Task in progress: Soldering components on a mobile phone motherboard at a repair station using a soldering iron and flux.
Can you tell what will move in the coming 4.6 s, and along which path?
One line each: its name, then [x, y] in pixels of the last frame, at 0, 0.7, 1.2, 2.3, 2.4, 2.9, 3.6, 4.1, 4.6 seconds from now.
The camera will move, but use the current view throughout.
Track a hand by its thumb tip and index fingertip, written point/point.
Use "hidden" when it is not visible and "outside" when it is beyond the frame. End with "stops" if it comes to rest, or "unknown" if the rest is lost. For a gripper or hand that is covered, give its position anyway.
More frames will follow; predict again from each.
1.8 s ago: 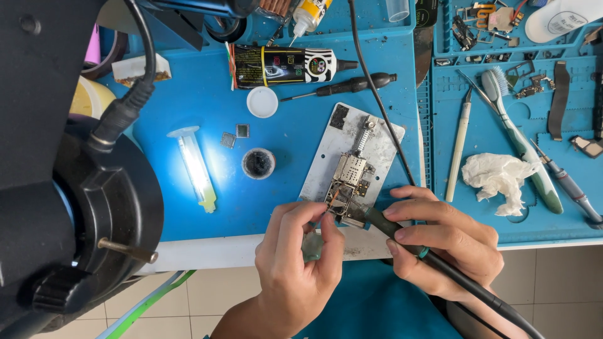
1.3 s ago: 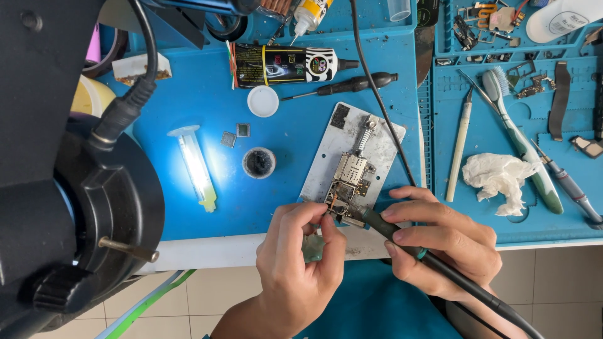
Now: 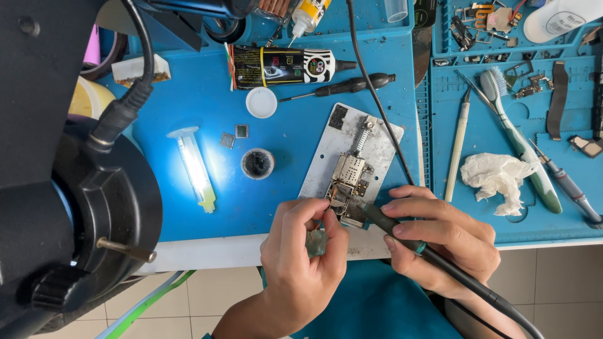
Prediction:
soldering iron with dark green grip: [419, 248] [419, 253] [417, 255] [425, 255] [426, 254] [427, 247] [432, 236] [433, 236] [436, 225]
left hand: [330, 214]/[324, 205] [325, 219]/[322, 211] [327, 222]/[323, 212] [335, 227]/[327, 215] [334, 226]/[327, 214] [338, 227]/[328, 217] [342, 227]/[329, 217] [343, 227]/[331, 216] [351, 229]/[334, 219]
right hand: [387, 244]/[396, 231] [384, 249]/[393, 237] [385, 251]/[394, 239] [391, 251]/[400, 240] [391, 251]/[400, 241] [396, 246]/[401, 237] [405, 242]/[407, 228] [403, 239]/[407, 228] [411, 232]/[410, 220]

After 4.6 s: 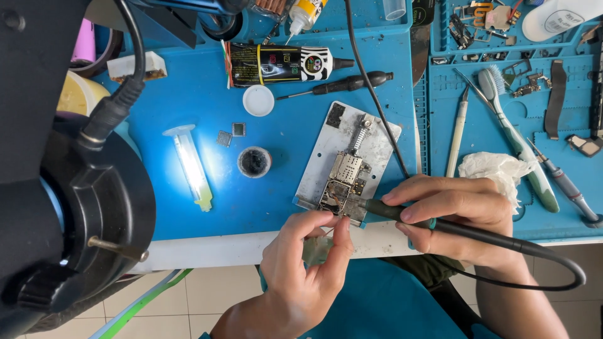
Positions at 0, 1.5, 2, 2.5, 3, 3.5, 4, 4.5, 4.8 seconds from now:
soldering iron with dark green grip: [432, 223] [436, 193] [455, 190] [443, 199] [440, 200] [437, 207] [434, 204] stops
left hand: [347, 227]/[330, 217] [355, 224]/[335, 217] [348, 224]/[325, 216] [341, 221]/[314, 211] [342, 220]/[319, 213] [339, 225]/[321, 221] [346, 227]/[328, 222] stops
right hand: [407, 231]/[406, 219] [409, 207]/[409, 194] [422, 205]/[427, 191] [414, 211]/[416, 199] [411, 213]/[413, 201] [409, 218]/[410, 207] stops

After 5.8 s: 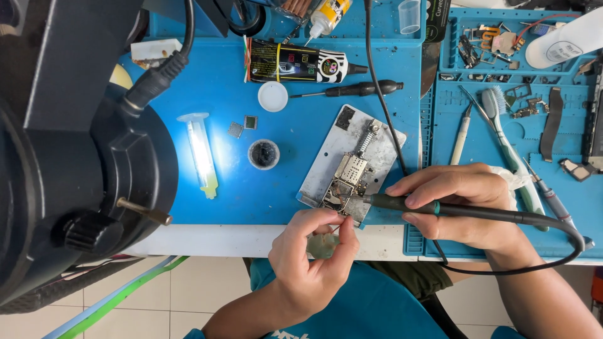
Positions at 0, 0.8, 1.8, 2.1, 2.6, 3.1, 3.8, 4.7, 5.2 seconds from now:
soldering iron with dark green grip: [436, 207] [442, 208] [440, 207] [449, 206] [444, 208] [443, 211] [445, 211] [438, 212] [437, 212]
left hand: [350, 223]/[334, 216] [355, 224]/[338, 217] [348, 220]/[333, 215] [342, 220]/[323, 208] [341, 218]/[316, 200] [343, 220]/[330, 212] [337, 216]/[329, 213] [333, 221]/[327, 218] [334, 221]/[328, 221]
right hand: [408, 219]/[411, 205] [412, 219]/[416, 206] [412, 219]/[415, 203] [415, 215]/[424, 203] [415, 218]/[419, 205] [415, 219]/[416, 209] [416, 220]/[419, 209] [415, 224]/[413, 212] [413, 223]/[412, 209]

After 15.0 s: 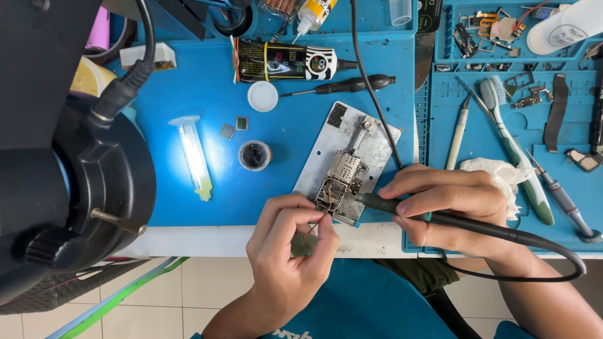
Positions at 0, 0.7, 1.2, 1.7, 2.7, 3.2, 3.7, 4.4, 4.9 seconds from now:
soldering iron with dark green grip: [427, 216] [423, 218] [447, 213] [446, 215] [405, 242] [426, 234] [433, 233] stops
green spool of desoldering wick: [302, 244] [303, 248] [297, 253] [251, 232] [258, 216] [261, 209] stops
left hand: [329, 220]/[322, 220] [328, 223]/[323, 221] [321, 226]/[316, 226] [274, 208]/[268, 205] [288, 202]/[294, 192] [325, 229]/[341, 212] [324, 231]/[344, 210] [312, 231]/[323, 236] [252, 236]/[252, 241]
right hand: [407, 229]/[400, 215] [404, 231]/[397, 217] [414, 220]/[420, 209] [413, 218]/[422, 209] [367, 235]/[378, 228] [390, 235]/[402, 230] [392, 238]/[407, 230] stops

